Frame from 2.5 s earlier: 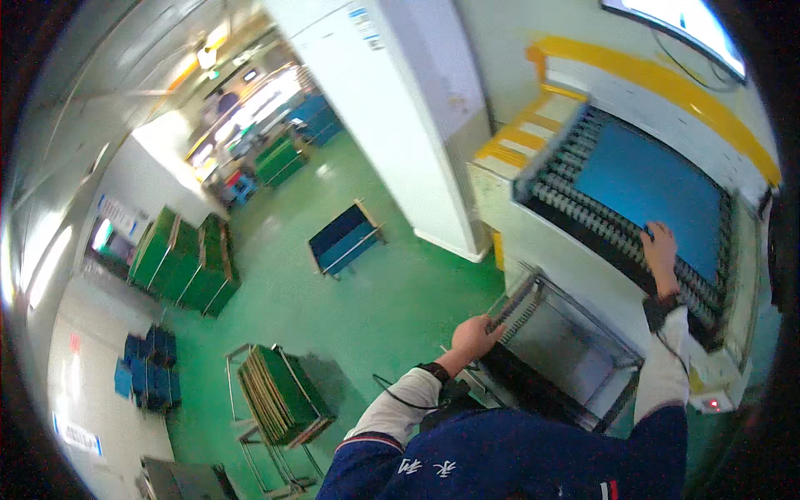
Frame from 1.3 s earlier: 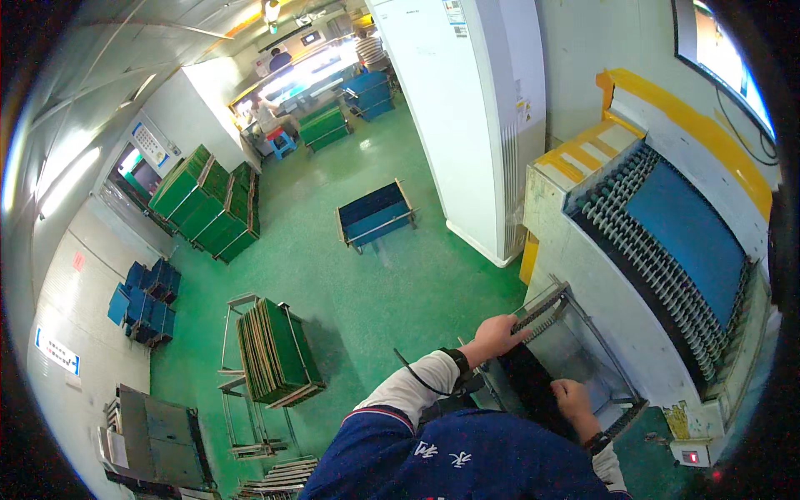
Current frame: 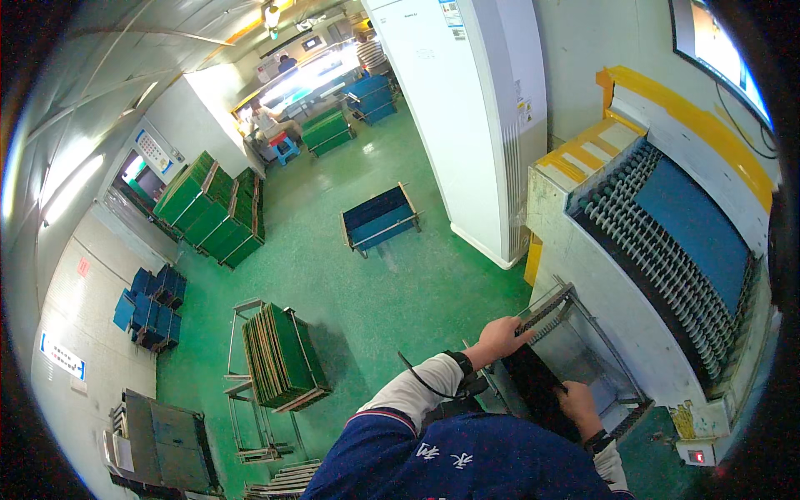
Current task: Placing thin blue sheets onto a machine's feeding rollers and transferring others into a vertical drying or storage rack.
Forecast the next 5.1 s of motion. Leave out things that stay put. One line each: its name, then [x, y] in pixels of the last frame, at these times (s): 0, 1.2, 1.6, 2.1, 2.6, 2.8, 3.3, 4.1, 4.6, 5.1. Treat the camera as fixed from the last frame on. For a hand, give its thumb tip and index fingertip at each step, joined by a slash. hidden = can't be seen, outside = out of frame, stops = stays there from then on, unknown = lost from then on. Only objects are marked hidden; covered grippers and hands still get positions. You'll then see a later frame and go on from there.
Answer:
left hand: [534, 332]/[516, 331] [534, 333]/[517, 331] [534, 333]/[517, 331] [534, 332]/[517, 331] [534, 333]/[518, 331] [534, 332]/[518, 331] [533, 333]/[517, 331] [534, 333]/[517, 331] [530, 327]/[521, 314] [529, 335]/[524, 314]

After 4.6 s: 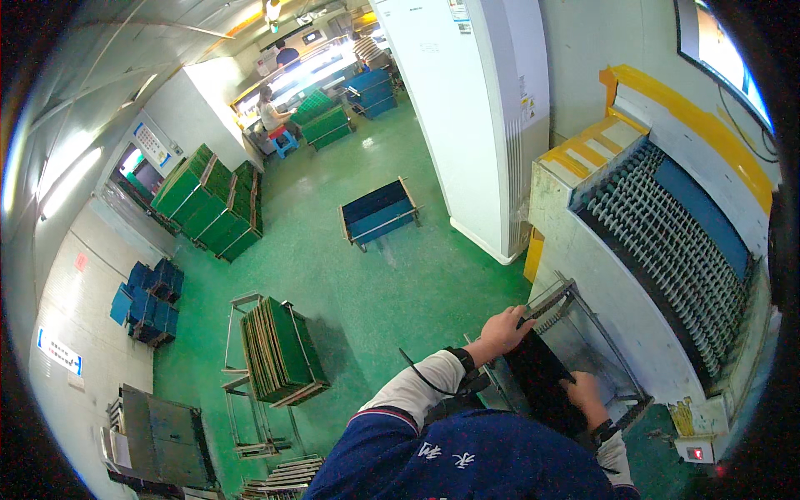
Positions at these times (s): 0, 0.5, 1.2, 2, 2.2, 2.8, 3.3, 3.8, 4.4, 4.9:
thin blue sheet: [549, 361] [546, 366] [536, 366] [541, 367] [546, 364] [627, 321] [673, 276] [708, 265] [705, 232] [705, 232]
left hand: [532, 322]/[522, 309] [531, 330]/[525, 309] [523, 336]/[516, 285] [522, 324]/[518, 308] [515, 322]/[515, 307] [521, 325]/[512, 325] [519, 325]/[506, 328] stops
right hand: [561, 383]/[568, 379] [562, 383]/[569, 379] [573, 374]/[579, 371] [572, 388]/[578, 386] [573, 389]/[581, 385] [687, 353]/[696, 340] [684, 330]/[685, 329] [682, 299]/[677, 298] [673, 281]/[662, 281] [548, 385]/[550, 382]

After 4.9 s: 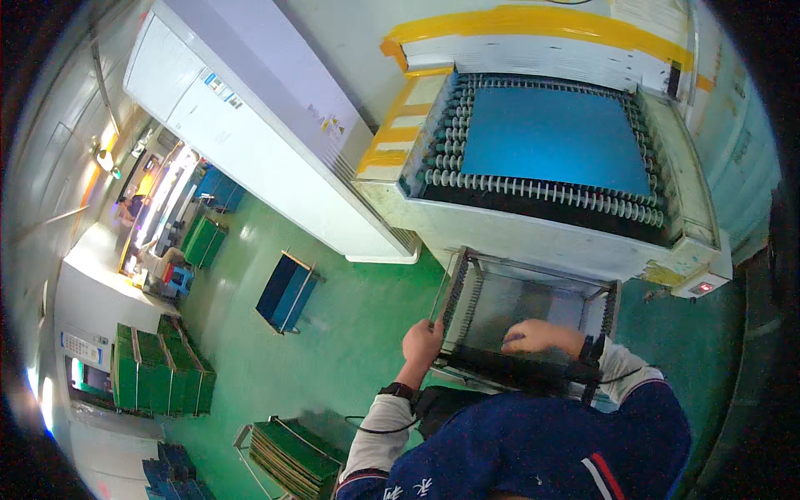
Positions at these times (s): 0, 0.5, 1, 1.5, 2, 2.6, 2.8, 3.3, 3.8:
right hand: [503, 351]/[506, 344] [512, 357]/[517, 352] [515, 356]/[518, 349] stops

